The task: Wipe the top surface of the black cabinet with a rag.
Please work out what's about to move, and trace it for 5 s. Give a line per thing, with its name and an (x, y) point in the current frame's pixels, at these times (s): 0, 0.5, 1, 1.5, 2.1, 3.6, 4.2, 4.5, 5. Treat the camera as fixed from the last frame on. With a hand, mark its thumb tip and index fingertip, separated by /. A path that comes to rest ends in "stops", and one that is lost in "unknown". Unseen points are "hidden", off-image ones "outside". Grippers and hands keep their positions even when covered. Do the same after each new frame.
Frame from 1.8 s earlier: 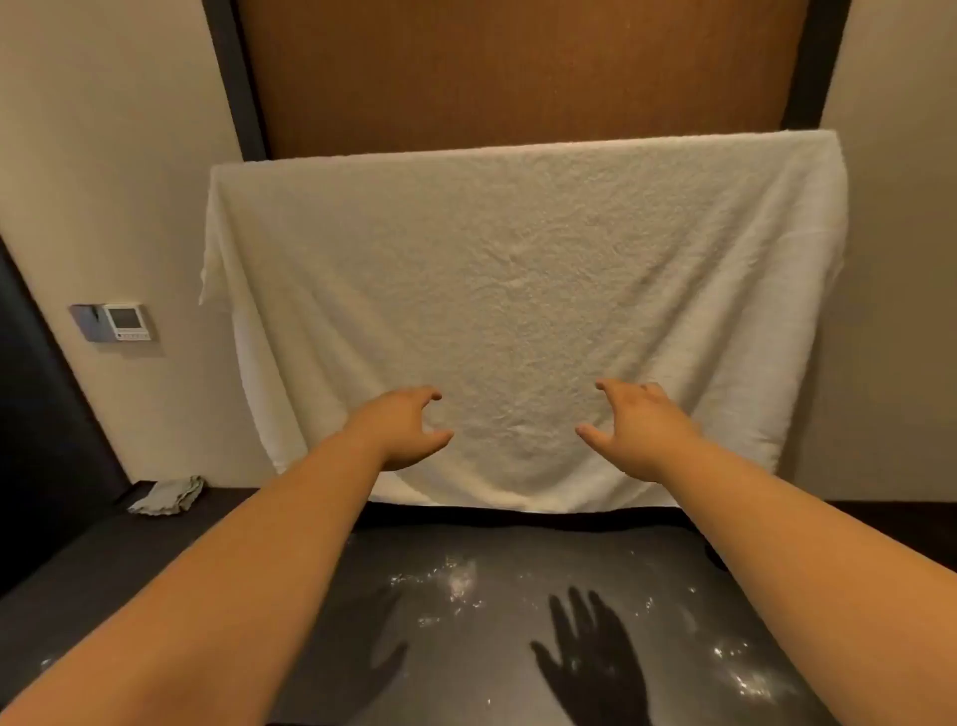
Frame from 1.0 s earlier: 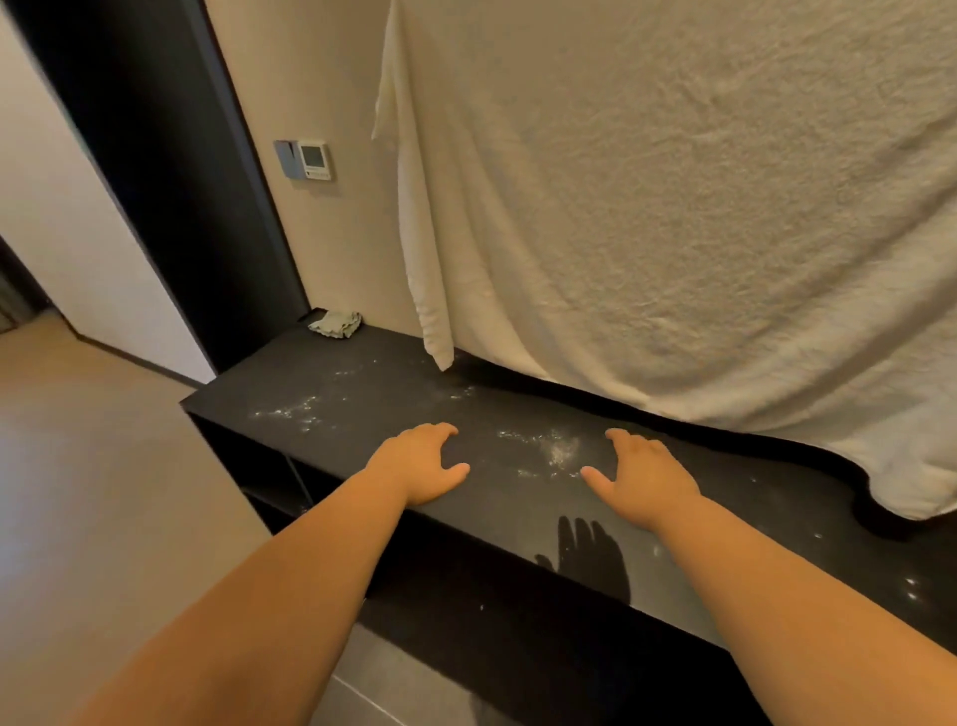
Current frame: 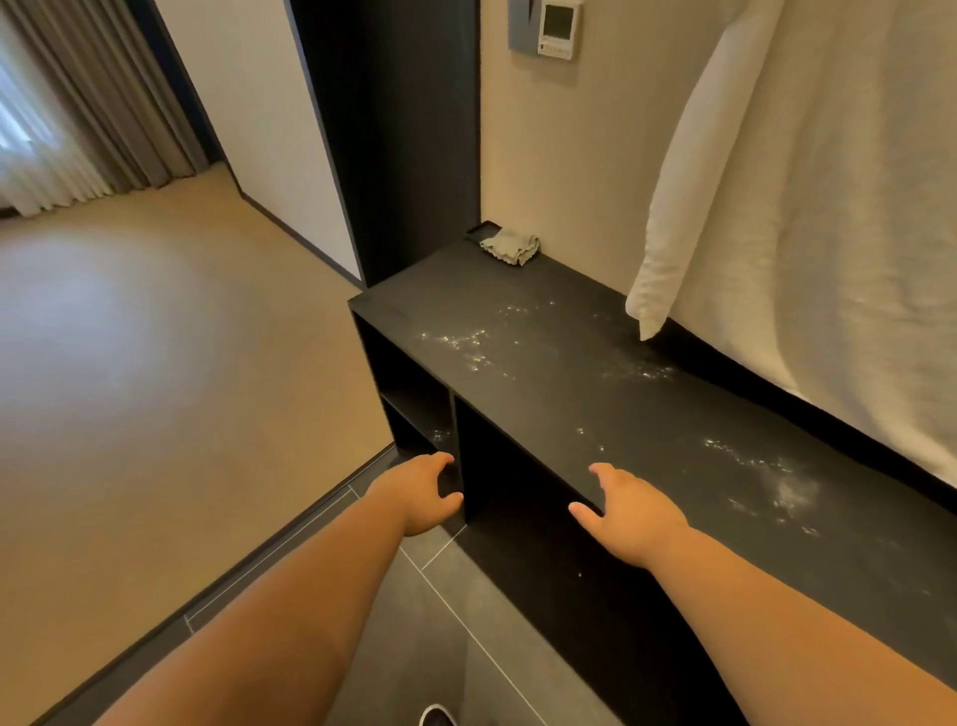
grey-green cleaning rag: (511, 247) (511, 247) (511, 247) (511, 247) (511, 247) (509, 242) (480, 268) (476, 271) (484, 273)
left hand: (461, 492)/(451, 452) (378, 435)/(373, 404) (378, 377)/(375, 354) (390, 314)/(387, 300) (417, 271)/(419, 265) (447, 261)/(456, 244) (434, 265)/(445, 250) (435, 270)/(445, 253) (434, 275)/(441, 259)
right hand: (572, 501)/(593, 459) (462, 433)/(482, 408) (453, 377)/(466, 366) (470, 307)/(480, 309) (476, 279)/(486, 285) (503, 241)/(505, 243) (469, 269)/(470, 281) (457, 265)/(474, 264) (468, 272)/(484, 258)

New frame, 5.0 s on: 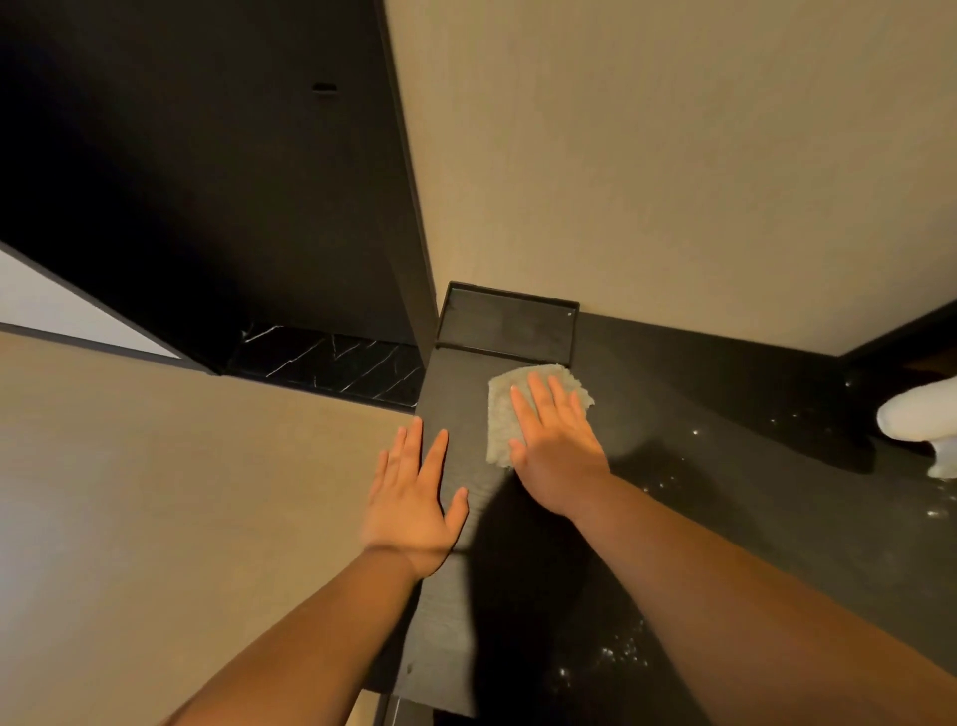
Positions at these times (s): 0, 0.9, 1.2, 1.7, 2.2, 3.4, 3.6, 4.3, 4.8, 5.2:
grey-green cleaning rag: (535, 415) (526, 410) (522, 409) (480, 419) (478, 423) (456, 397) (464, 405) (479, 413) (470, 397) (497, 401)
left hand: (462, 483)/(439, 427) (455, 480)/(414, 426) (451, 477)/(406, 423) stops
right hand: (518, 438)/(519, 386) (501, 442)/(505, 385) (515, 443)/(503, 385) (483, 462)/(454, 408) (475, 462)/(456, 408) (420, 420)/(423, 367) (439, 425)/(436, 375) (452, 439)/(447, 382) (438, 418)/(442, 366) (465, 424)/(468, 373)

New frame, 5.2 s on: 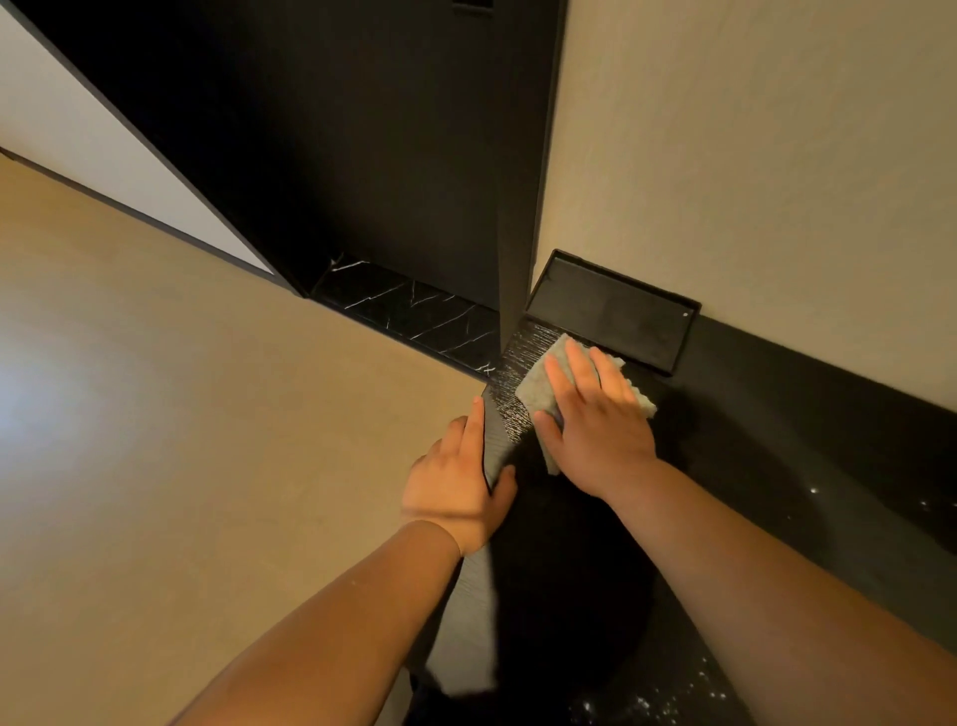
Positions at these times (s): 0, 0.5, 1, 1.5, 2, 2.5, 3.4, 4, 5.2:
grey-green cleaning rag: (579, 395) (595, 412) (639, 434) (635, 446) (547, 440) (525, 441) (537, 452) (539, 450) (491, 498)
left hand: (510, 462)/(471, 391) (510, 462)/(472, 392) (512, 460)/(472, 391) (506, 461)/(471, 397) (471, 501)/(442, 441) (472, 498)/(442, 436) (471, 496)/(438, 441) (472, 497)/(439, 442) (436, 556)/(425, 510)
right hand: (537, 411)/(553, 357) (553, 438)/(570, 373) (593, 430)/(634, 385) (591, 440)/(630, 393) (516, 458)/(514, 394) (504, 463)/(484, 402) (505, 485)/(488, 426) (501, 467)/(490, 410) (454, 524)/(442, 471)

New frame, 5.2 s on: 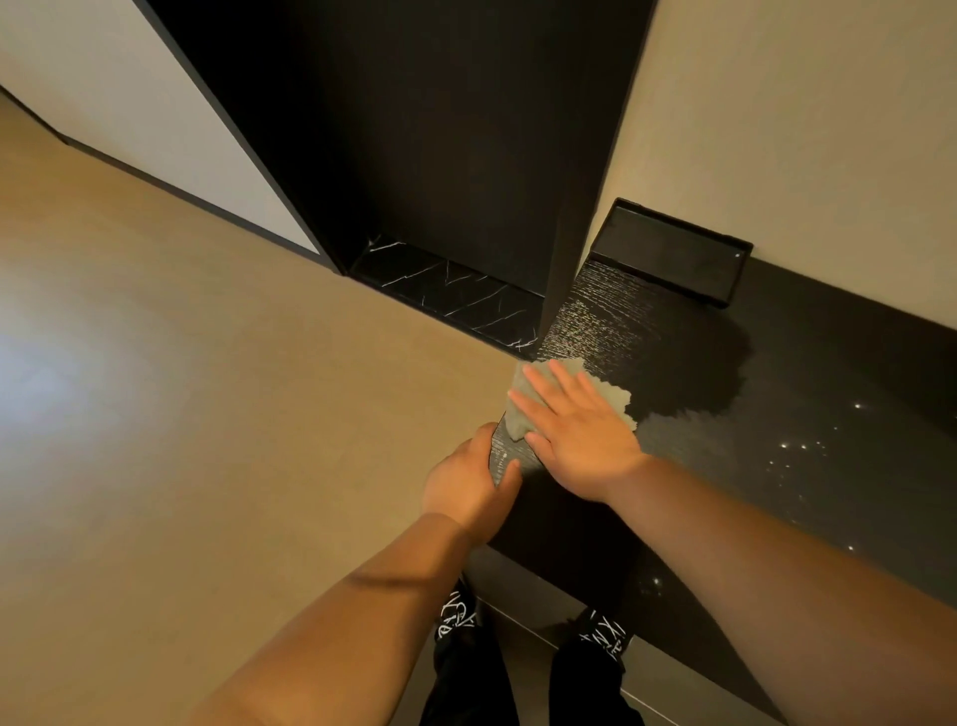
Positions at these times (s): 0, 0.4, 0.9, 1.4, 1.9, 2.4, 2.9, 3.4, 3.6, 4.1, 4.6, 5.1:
grey-green cleaning rag: (565, 407) (565, 407) (560, 428) (554, 443) (537, 478) (525, 491) (538, 501) (533, 519) (517, 523) (558, 528) (629, 543) (651, 567)
left hand: (516, 457)/(501, 422) (515, 456)/(500, 422) (509, 466)/(495, 431) (486, 489)/(490, 445) (465, 507)/(478, 457) (459, 512)/(473, 460) (458, 513)/(471, 462) (429, 512)/(449, 470) (432, 513)/(452, 472) (474, 498)/(483, 447) (541, 509)/(541, 453) (551, 503)/(549, 443)
right hand: (532, 429)/(518, 386) (528, 427)/(520, 385) (529, 452)/(513, 408) (522, 475)/(511, 422) (506, 506)/(500, 450) (494, 513)/(493, 459) (504, 523)/(500, 470) (503, 539)/(495, 482) (471, 547)/(470, 490) (512, 543)/(523, 481) (572, 553)/(588, 493) (596, 579)/(605, 523)

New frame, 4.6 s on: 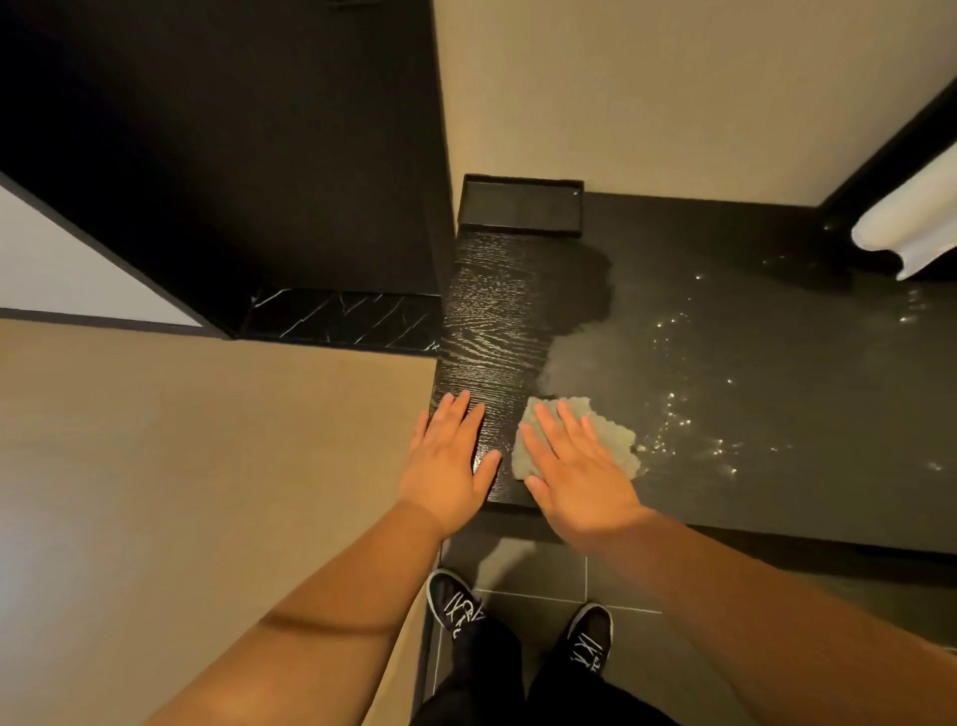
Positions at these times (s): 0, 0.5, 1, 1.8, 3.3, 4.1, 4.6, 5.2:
grey-green cleaning rag: (573, 445) (597, 457) (634, 453) (625, 436) (596, 365) (612, 369) (623, 404) (659, 456)
left hand: (492, 447)/(477, 404) (500, 440)/(481, 393) (506, 427)/(481, 381) (511, 425)/(482, 378) (507, 408)/(483, 360) (507, 408)/(483, 357) (506, 408)/(482, 359) (500, 405)/(480, 369)
right hand: (531, 473)/(527, 420) (559, 486)/(550, 440) (593, 482)/(581, 436) (585, 463)/(575, 418) (557, 387)/(553, 346) (577, 397)/(567, 354) (587, 434)/(581, 388) (624, 488)/(611, 438)

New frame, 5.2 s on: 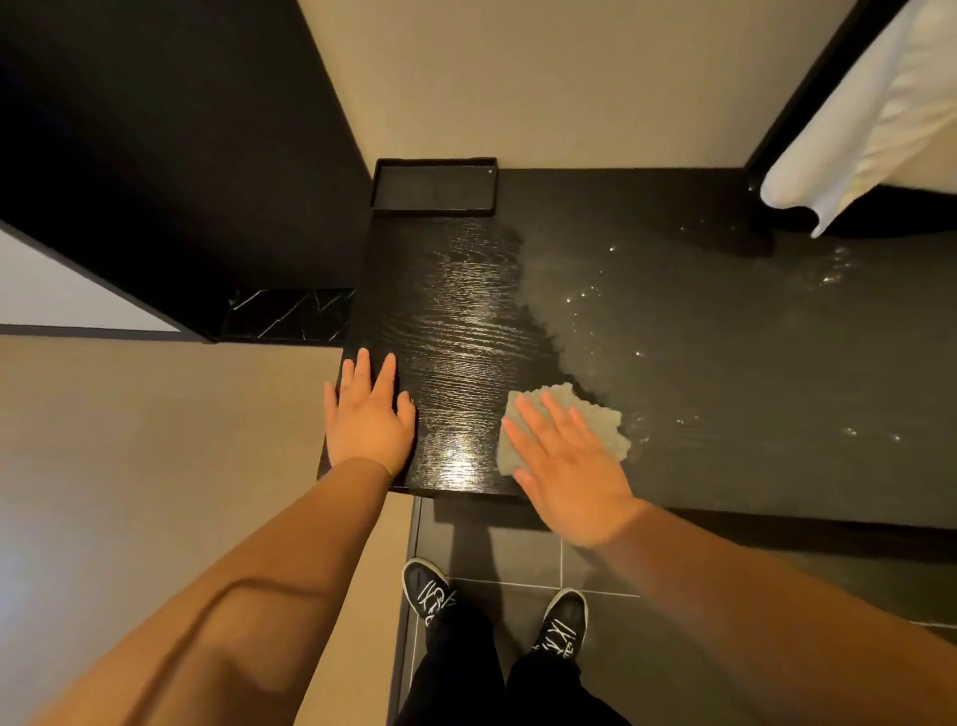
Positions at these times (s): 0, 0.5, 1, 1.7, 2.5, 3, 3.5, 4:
grey-green cleaning rag: (559, 433) (580, 443) (596, 436) (610, 423) (596, 399) (583, 398) (569, 390) (579, 375)
left hand: (402, 389)/(384, 354) (473, 407)/(444, 362) stops
right hand: (522, 467)/(514, 417) (540, 478)/(531, 426) (553, 470)/(548, 416) (573, 454)/(562, 403) (554, 428)/(547, 382) (545, 431)/(533, 386) (530, 427)/(523, 377) (545, 408)/(537, 360)

